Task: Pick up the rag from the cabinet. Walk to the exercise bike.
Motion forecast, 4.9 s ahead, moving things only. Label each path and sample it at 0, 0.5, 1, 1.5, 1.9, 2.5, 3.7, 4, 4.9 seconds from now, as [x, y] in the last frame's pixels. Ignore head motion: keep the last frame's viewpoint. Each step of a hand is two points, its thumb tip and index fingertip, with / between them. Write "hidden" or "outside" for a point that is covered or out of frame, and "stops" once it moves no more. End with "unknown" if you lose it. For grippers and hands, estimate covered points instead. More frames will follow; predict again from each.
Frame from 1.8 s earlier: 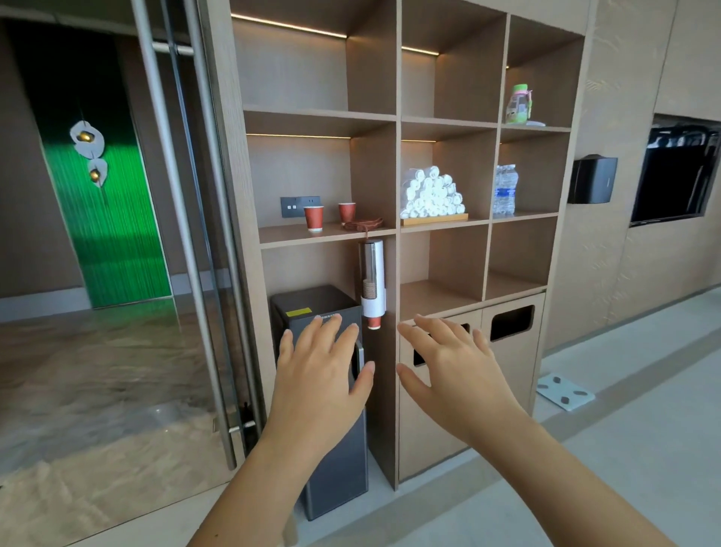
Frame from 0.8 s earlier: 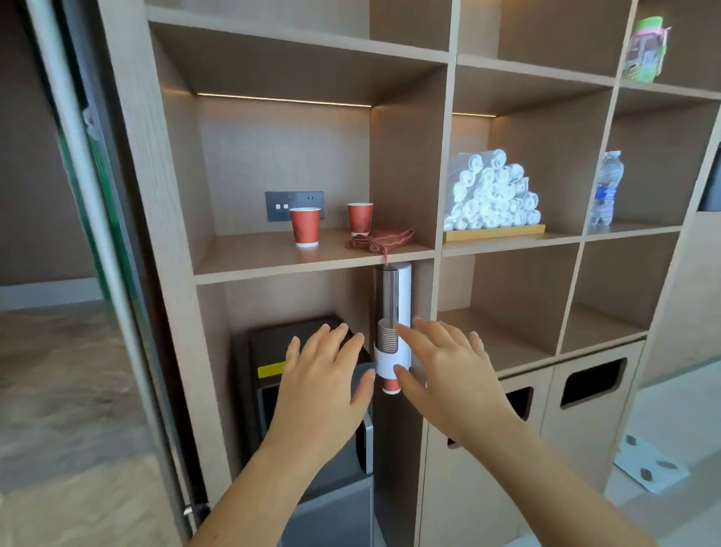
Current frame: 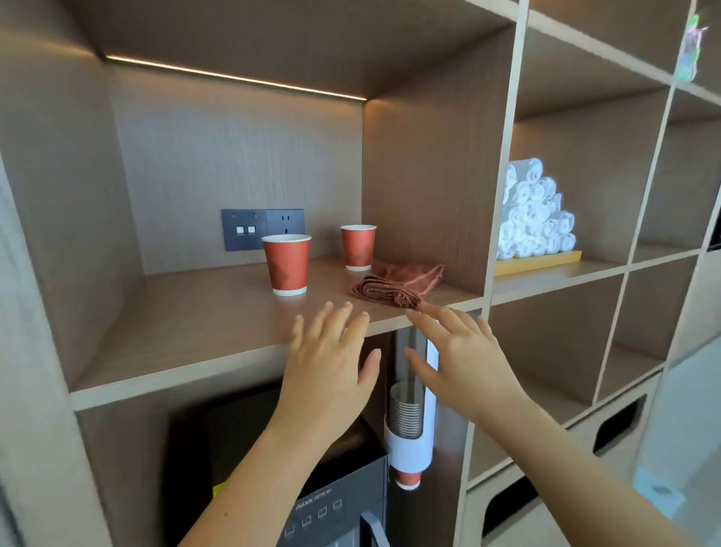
brown rag: [399, 285] [399, 285] [367, 290] [373, 292] [372, 295] [389, 307] [455, 385] [560, 467] hidden
left hand: [378, 342]/[368, 303] [368, 315]/[350, 300] [363, 315]/[341, 304] [365, 315]/[352, 303] [354, 323]/[360, 315] [352, 323]/[363, 318] [382, 382]/[389, 373] [476, 435]/[479, 422] unknown
right hand: [405, 346]/[404, 305] [411, 300]/[395, 267] [354, 303]/[348, 274] [383, 296]/[375, 268] [376, 302]/[355, 277] [359, 309]/[337, 276] [422, 360]/[412, 325] [524, 433]/[514, 390] unknown

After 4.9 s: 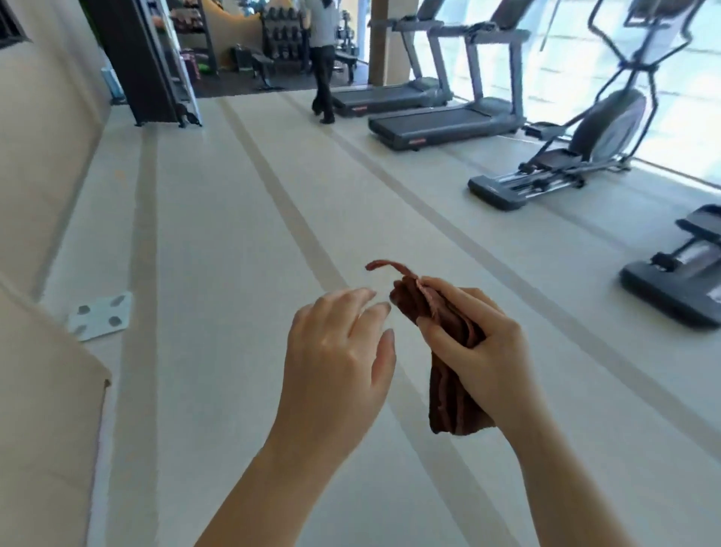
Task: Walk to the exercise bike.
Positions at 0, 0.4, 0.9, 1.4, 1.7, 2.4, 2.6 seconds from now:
brown rag: [449, 352] [617, 349] [635, 248] outside outside outside outside
left hand: [382, 327]/[381, 308] [558, 309]/[551, 298] [594, 224]/[598, 224] [697, 229]/[701, 235] outside outside outside
right hand: [416, 324]/[414, 283] [591, 318]/[602, 284] [625, 233]/[645, 204] outside outside outside outside

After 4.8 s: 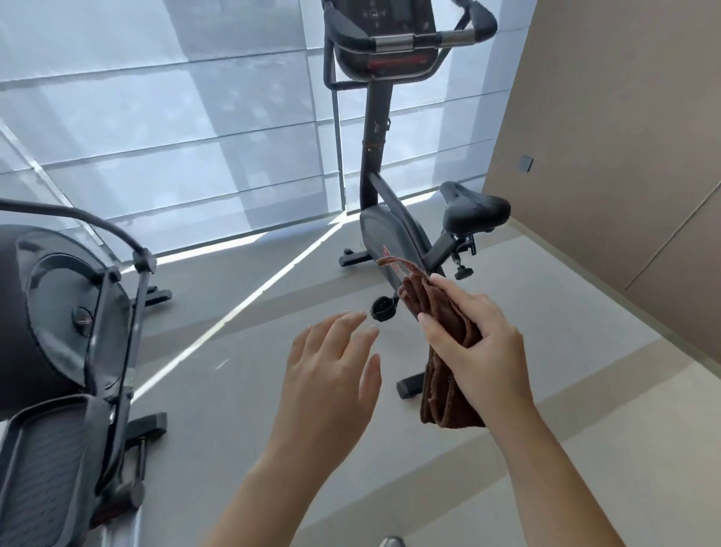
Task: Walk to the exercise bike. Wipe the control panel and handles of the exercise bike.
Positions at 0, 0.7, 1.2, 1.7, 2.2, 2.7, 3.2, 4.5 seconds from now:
brown rag: [444, 351] [321, 154] [308, 109] [351, 43] [353, 31] [355, 22] [354, 19] [342, 21]
left hand: [368, 364]/[370, 337] [291, 158]/[293, 155] [285, 114]/[290, 114] [324, 56]/[324, 50] [333, 35]/[331, 21] [332, 32]/[331, 13] [333, 34]/[332, 14] [326, 33]/[333, 5]
right hand: [422, 316]/[431, 274] [310, 140]/[312, 121] [299, 100]/[301, 86] [343, 31]/[348, 19] [341, 19]/[344, 6] [346, 24]/[341, 7] [346, 23]/[338, 4] [341, 23]/[333, 6]

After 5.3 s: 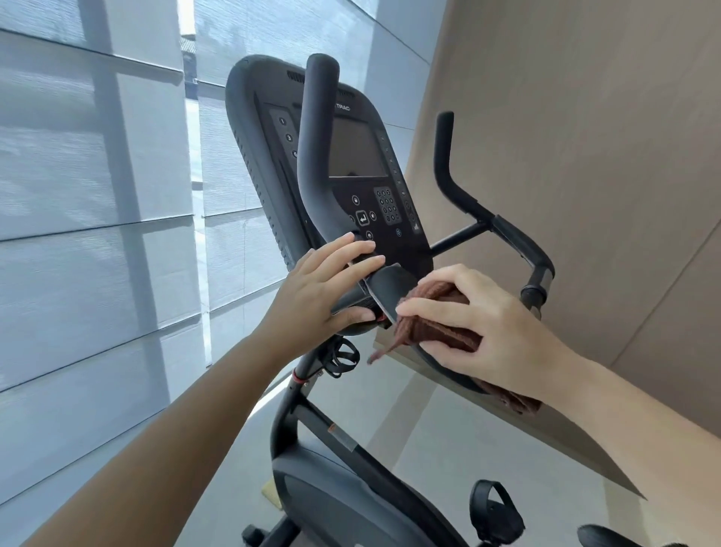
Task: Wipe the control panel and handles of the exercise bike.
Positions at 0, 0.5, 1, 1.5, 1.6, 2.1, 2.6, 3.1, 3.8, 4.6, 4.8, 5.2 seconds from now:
brown rag: [453, 338] [435, 317] [446, 301] [510, 341] [502, 325] [507, 337] [469, 301] [380, 229] [347, 176] [372, 217] [359, 144] [359, 210]
left hand: [380, 303]/[378, 255] [370, 296]/[372, 249] [374, 290]/[370, 250] [376, 284]/[369, 251] [374, 284]/[368, 251] [358, 282]/[365, 250] [356, 263]/[343, 229] [320, 220]/[301, 147] [327, 219]/[308, 125] [323, 222]/[305, 141] [329, 219]/[310, 135] [322, 223]/[306, 152]
right hand: [423, 336]/[396, 304] [407, 326]/[384, 282] [399, 290]/[381, 247] [473, 340]/[451, 303] [455, 311]/[440, 272] [471, 336]/[445, 295] [430, 294]/[422, 241] [356, 216]/[353, 161] [319, 156]/[321, 119] [339, 217]/[332, 188] [333, 120]/[338, 87] [326, 210]/[317, 173]

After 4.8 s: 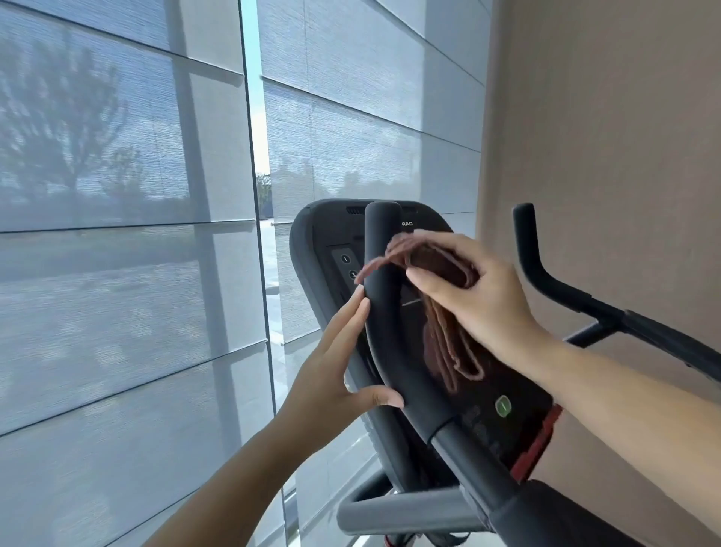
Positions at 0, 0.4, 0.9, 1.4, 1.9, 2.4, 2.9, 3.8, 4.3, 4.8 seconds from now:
brown rag: [442, 299] [455, 385] [397, 267] [373, 355] [362, 296] [364, 280] [342, 268] [370, 267] [345, 299] [396, 396]
left hand: [413, 396]/[377, 291] [405, 398]/[374, 308] [381, 365]/[364, 306] [348, 328]/[355, 311] [349, 323]/[353, 310] [349, 318]/[356, 305] [350, 316]/[362, 309] [340, 315]/[356, 304] [345, 326]/[357, 305] [364, 359]/[367, 338]
right hand: [404, 276]/[405, 239] [409, 386]/[391, 341] [363, 253]/[366, 212] [352, 364]/[348, 323] [345, 287]/[354, 255] [346, 266]/[360, 225] [329, 256]/[356, 209] [364, 269]/[378, 253] [342, 295]/[357, 271] [401, 410]/[388, 372]

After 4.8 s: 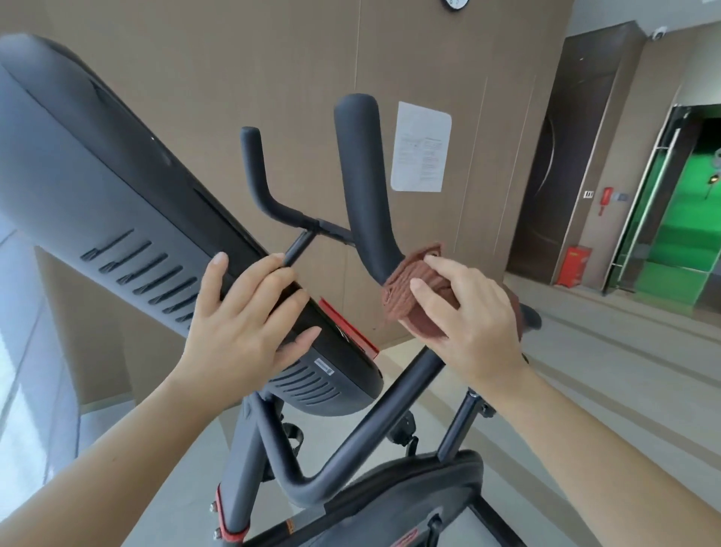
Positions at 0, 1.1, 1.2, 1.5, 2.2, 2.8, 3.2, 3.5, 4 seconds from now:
brown rag: [422, 293] [517, 288] [510, 290] [530, 292] [538, 293] [530, 287] [531, 289] [533, 293] [532, 299]
left hand: [308, 309]/[286, 287] [445, 283]/[420, 269] [446, 284]/[427, 272] [452, 285]/[428, 275] [462, 288]/[439, 281] [480, 290]/[466, 295] [479, 293]/[465, 297] [487, 294]/[471, 297] [529, 298]/[502, 293]
right hand: [406, 310]/[421, 275] [495, 299]/[476, 269] [487, 298]/[469, 268] [508, 305]/[493, 279] [513, 296]/[506, 278] [513, 288]/[495, 271] [526, 298]/[493, 273] [531, 305]/[506, 276] [537, 304]/[516, 288]

